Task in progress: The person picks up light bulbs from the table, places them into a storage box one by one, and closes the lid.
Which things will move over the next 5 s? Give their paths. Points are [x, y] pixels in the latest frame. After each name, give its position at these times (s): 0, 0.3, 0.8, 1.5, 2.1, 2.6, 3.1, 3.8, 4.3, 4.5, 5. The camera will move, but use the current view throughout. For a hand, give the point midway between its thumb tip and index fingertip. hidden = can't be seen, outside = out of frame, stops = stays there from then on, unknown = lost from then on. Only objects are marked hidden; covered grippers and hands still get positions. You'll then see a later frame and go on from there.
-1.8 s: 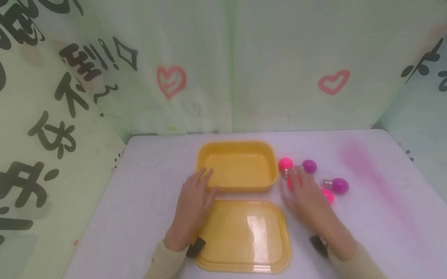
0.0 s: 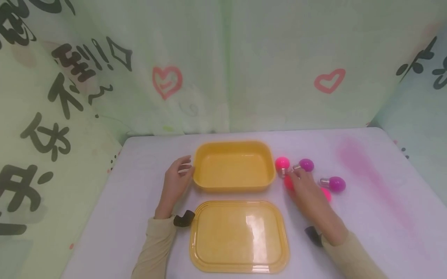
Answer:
coral pink light bulb: [289, 182] [289, 182] [289, 181] [289, 180] [290, 177] [285, 171] [277, 168] [266, 165] [258, 166] [257, 165] [254, 167]
right hand: [290, 182] [290, 181] [290, 179] [291, 181] [292, 172] [287, 169] unknown

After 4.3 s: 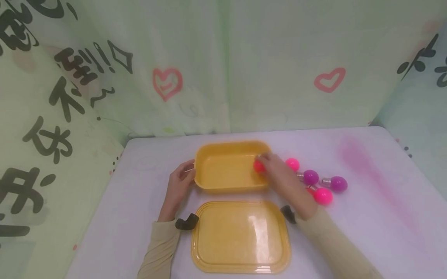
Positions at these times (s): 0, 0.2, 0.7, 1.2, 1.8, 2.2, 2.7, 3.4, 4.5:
right hand: [261, 163] [259, 161] [256, 163] [257, 163] [258, 161] [263, 165] [274, 159] [288, 159] [291, 162]

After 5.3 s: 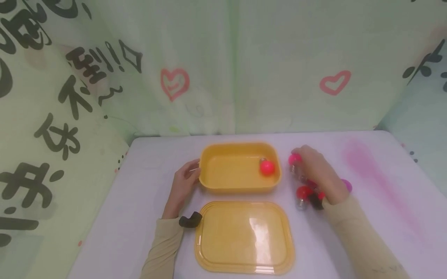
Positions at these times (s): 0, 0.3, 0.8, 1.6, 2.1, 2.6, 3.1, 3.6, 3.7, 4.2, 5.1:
bright pink light bulb: [295, 162] [291, 159] [284, 159] [267, 163] [259, 167] [255, 169] [253, 168] [252, 168] [252, 169] [251, 167] [254, 165]
right hand: [297, 161] [292, 159] [284, 159] [271, 165] [263, 167] [258, 169] stops

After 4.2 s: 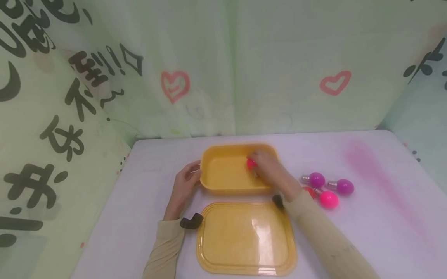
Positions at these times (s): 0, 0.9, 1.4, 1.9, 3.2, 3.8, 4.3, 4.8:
red light bulb: [309, 192] [309, 192] [309, 192] [309, 192] [309, 192] [303, 193] [302, 193] [299, 189]
right hand: [257, 162] [260, 164] [266, 168] [274, 173] [301, 187] stops

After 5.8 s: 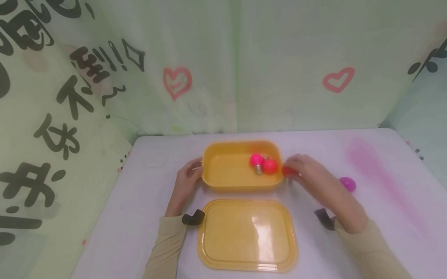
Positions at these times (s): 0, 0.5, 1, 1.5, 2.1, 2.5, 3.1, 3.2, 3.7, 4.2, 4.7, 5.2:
red light bulb: [288, 174] [282, 169] [272, 169] [263, 171] [254, 174] [250, 175] stops
right hand: [289, 176] [283, 170] [274, 169] [264, 173] [257, 177] [254, 178] [252, 177] [252, 177] [255, 177] [265, 173] [273, 173] [284, 174]

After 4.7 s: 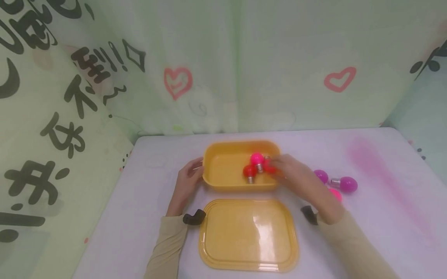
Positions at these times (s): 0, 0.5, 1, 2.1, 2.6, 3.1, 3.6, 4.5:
purple light bulb: [320, 177] hidden hidden [316, 177] [315, 177] [307, 169] [297, 166] [272, 167]
right hand: [274, 172] [285, 172] [297, 174] [314, 177] [316, 180] [309, 174] [298, 170] [277, 169]

